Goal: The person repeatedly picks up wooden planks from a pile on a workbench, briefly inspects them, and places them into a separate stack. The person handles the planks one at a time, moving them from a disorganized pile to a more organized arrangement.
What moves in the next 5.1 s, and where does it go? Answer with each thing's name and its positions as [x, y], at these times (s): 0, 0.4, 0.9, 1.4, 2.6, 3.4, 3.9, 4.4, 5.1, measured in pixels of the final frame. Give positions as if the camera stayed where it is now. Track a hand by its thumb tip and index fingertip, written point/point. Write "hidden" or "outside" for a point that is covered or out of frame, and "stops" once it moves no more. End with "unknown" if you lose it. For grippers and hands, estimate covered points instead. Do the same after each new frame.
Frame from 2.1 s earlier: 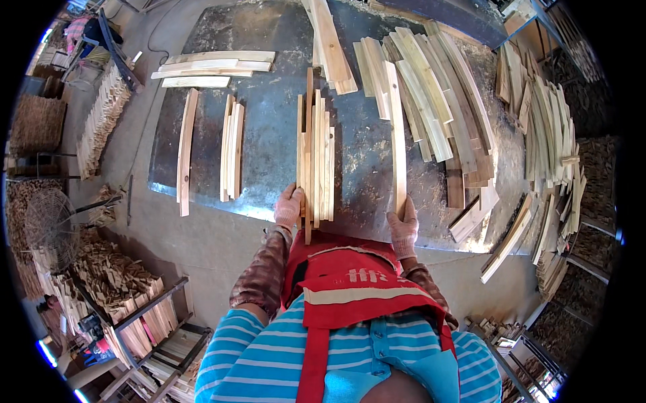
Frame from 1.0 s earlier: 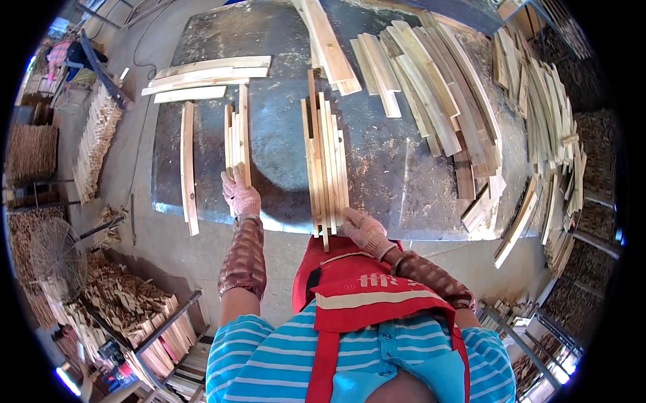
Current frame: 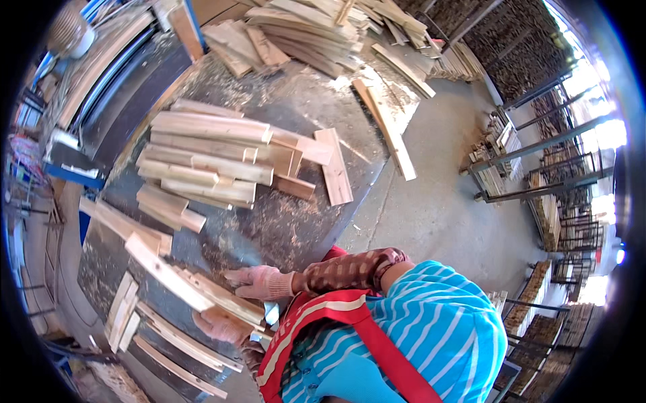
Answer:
short wide board: [333, 166] [333, 166] [333, 166] [345, 145] [329, 110] stops
medium pale plank: [172, 209] [172, 209] [172, 209] [172, 209] [207, 215] [223, 287] stops
short tan plank: hidden hidden hidden [161, 210] [161, 210] [161, 210] [161, 210] [165, 208] [196, 258]
left hand: [204, 313]/[196, 307] [298, 206]/[292, 193] [252, 224]/[244, 222] [210, 229]/[201, 233] [224, 234]/[220, 227] [227, 301]/[229, 310] [228, 305]/[228, 303] [234, 311]/[232, 308] [205, 276]/[209, 266]
right hand: [241, 292]/[231, 273] [337, 146]/[344, 134] [372, 132]/[378, 116] [348, 161]/[354, 138] [208, 216]/[208, 206] [243, 292]/[236, 286] [222, 269]/[225, 260] [184, 223]/[180, 215] [219, 229]/[216, 216]

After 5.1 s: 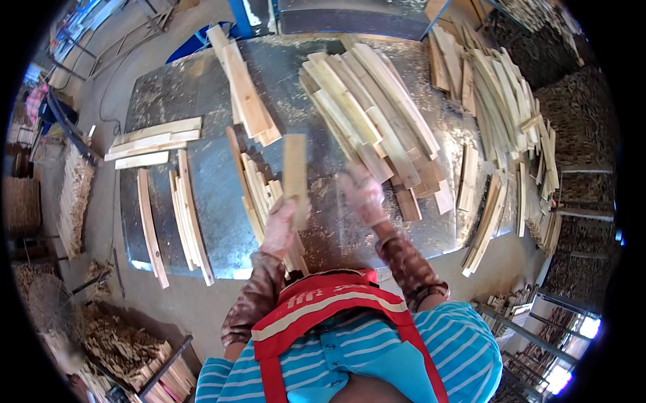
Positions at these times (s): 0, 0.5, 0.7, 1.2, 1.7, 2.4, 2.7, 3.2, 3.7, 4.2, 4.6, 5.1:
short tan plank: [295, 176] [234, 229] [233, 232] [255, 229] [252, 229] [235, 222] [330, 177] [305, 178] [310, 190] [206, 209] [189, 208] hidden
short pale yellow plank: [355, 109] [320, 131] [323, 175] [321, 183] [318, 191] [333, 188] [374, 179] [492, 229] hidden hidden hidden hidden
long pale plank: hidden hidden hidden hidden hidden hidden hidden hidden hidden [366, 103] [352, 120] [316, 159]
left hand: [293, 199]/[299, 194] [225, 245]/[243, 234] [218, 252]/[238, 235] [259, 249]/[256, 236] [259, 243]/[257, 236] [238, 237]/[238, 229] [353, 229]/[347, 209] [332, 212]/[303, 200] [328, 206]/[324, 203] [222, 235]/[216, 233] [204, 240]/[184, 232] [326, 179]/[320, 163]
right hand: [343, 179]/[347, 166] [338, 169]/[336, 162] [346, 213]/[349, 198] [335, 212]/[331, 212] [331, 221]/[324, 219] [335, 236]/[346, 222] [356, 206]/[375, 185] [480, 232]/[492, 231] [467, 200]/[481, 189] [389, 160]/[395, 133] [361, 194]/[365, 176] [326, 197]/[332, 183]

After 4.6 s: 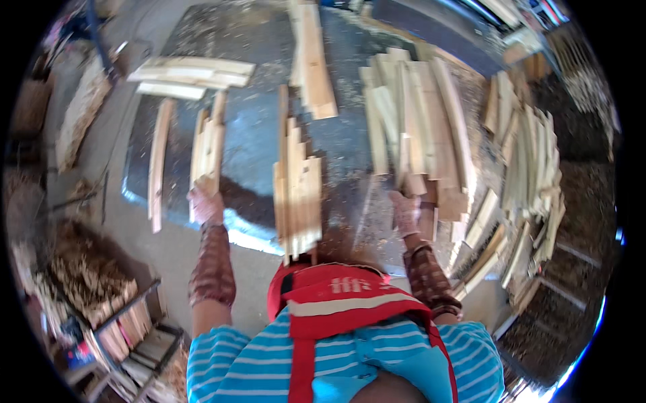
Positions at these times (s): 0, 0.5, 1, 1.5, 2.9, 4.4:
long pale plank: [406, 126] [365, 151] [356, 156] [372, 169] [478, 252] [473, 254]
short brown plank: hidden [410, 106] [399, 122] [374, 181] hidden hidden
left hand: [216, 194]/[197, 180] [368, 174]/[365, 156] [355, 180]/[356, 170] [369, 207]/[369, 182] [466, 262]/[465, 257] [446, 272]/[443, 260]
right hand: [390, 197]/[398, 181] [364, 192]/[371, 179] [402, 140]/[399, 131] [384, 207]/[383, 195] [482, 268]/[471, 264] [477, 269]/[474, 269]

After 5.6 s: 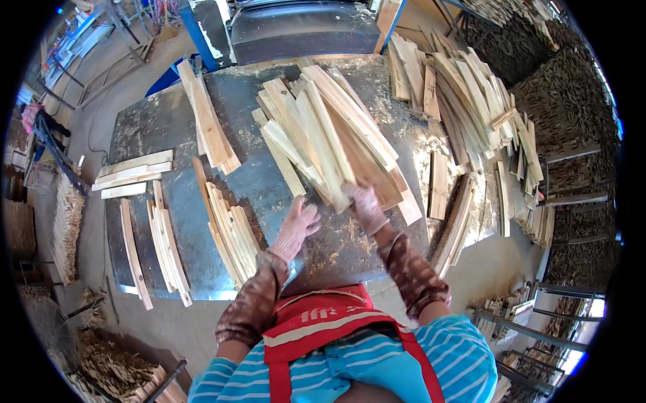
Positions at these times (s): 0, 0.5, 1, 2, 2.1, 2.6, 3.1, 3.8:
plank with round dark knot: [291, 151] [290, 157] [298, 127] stops
wide light plank: [328, 146] [326, 150] [302, 152] [287, 176] [283, 185] [272, 195] [337, 183] [442, 206]
wide tan plank: hidden hidden hidden [323, 166] [326, 170] [331, 179] [444, 214] [470, 224]
left hand: [316, 208]/[306, 201] [285, 189]/[303, 183] [284, 188]/[311, 188] [281, 209]/[293, 208] [286, 221]/[287, 217] [272, 239]/[273, 236] [316, 224]/[315, 215] [414, 235]/[414, 231]
right hand: [345, 184]/[341, 180] [346, 205]/[336, 203] [328, 193]/[332, 186] [335, 232]/[356, 198] [340, 236]/[360, 202] [335, 260]/[358, 229] [423, 250]/[425, 234] [449, 271]/[456, 256]

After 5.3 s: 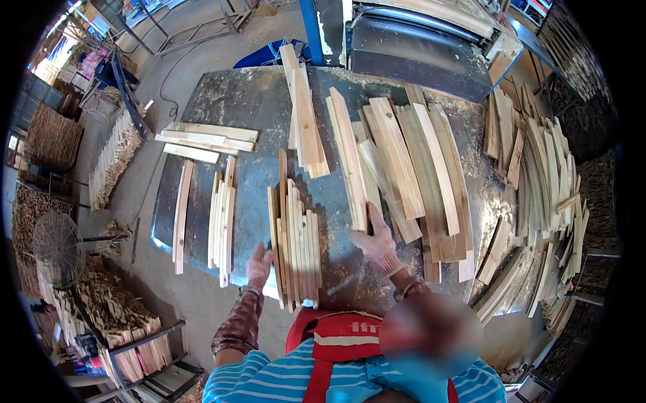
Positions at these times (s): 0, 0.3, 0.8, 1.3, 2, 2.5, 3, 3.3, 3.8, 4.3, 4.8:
plank with round dark knot: [398, 156] [398, 156] [398, 156] [398, 156] [398, 156] [398, 156] [398, 156] [382, 149] [375, 180] [329, 208] [279, 139]
wide light plank: [349, 161] [307, 103] [324, 98] [327, 100] [329, 110] stops
long wide plank: [304, 111] [304, 111] [300, 89] [309, 98] [315, 110] stops
short narrow slat: hidden hidden hidden [316, 116] [276, 168] [277, 222] stops
wide pinkish plank: hidden hidden hidden hidden [406, 153] [408, 159] [363, 171] [356, 175] [354, 173] [311, 185] [263, 122]
pale yellowish plank: hidden hidden hidden hidden hidden [418, 194] [418, 194] [418, 194] [418, 194] [389, 191] [402, 200]
left hand: [274, 250]/[264, 241] [292, 139]/[274, 132] [312, 117]/[309, 123] [328, 127]/[306, 125] [302, 165]/[272, 151] [297, 260]/[276, 252] [359, 226]/[352, 213] [360, 214]/[365, 207] [358, 209]/[365, 208] [324, 242]/[326, 232] [279, 156]/[278, 155]
right hand: [355, 233]/[368, 207] [315, 158]/[334, 134] [323, 145]/[342, 133] [326, 146]/[338, 139] [397, 211]/[414, 192] [423, 196]/[422, 190] [364, 245]/[374, 228] [391, 196]/[401, 179] [382, 233]/[374, 225] [391, 234]/[402, 213] [397, 265]/[398, 249]

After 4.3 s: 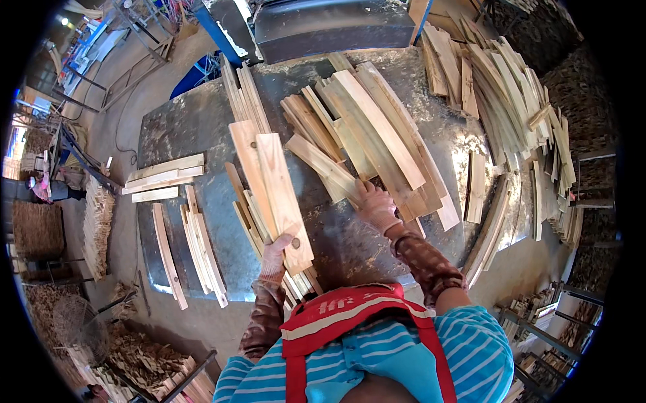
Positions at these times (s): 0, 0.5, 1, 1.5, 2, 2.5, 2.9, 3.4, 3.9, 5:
plank with round dark knot: [284, 201] [221, 153] [237, 118] stops
wide pinkish plank: [257, 186] [200, 143] [229, 117] stops
pale yellowish plank: [325, 168] [335, 174] [297, 108] [313, 118] [329, 143] [350, 197] [351, 200] [355, 195] [337, 216] [364, 205]
long reddish-brown plank: hidden hidden hidden [331, 161] [330, 198] [313, 212] [323, 217] [314, 216] [319, 224] [490, 222]
knotty yellowish plank: hidden hidden hidden [311, 129] [320, 155] [338, 191] [333, 201] [325, 216] [325, 216] [331, 208]
left hand: [289, 235]/[290, 225] [226, 169]/[225, 168] [243, 142]/[241, 138] [277, 168]/[265, 160] [332, 189]/[331, 185] [305, 203]/[320, 202] [332, 215]/[337, 212] [329, 222]/[327, 218] [332, 225]/[327, 224] [356, 236]/[335, 221]
right hand: [357, 206]/[363, 182] [370, 235]/[368, 218] [327, 170]/[339, 148] [328, 169]/[338, 156] [343, 195]/[336, 196] [363, 227]/[351, 224] [349, 237]/[350, 225] [352, 236]/[366, 208] [346, 247]/[360, 222] [472, 246]/[482, 236]

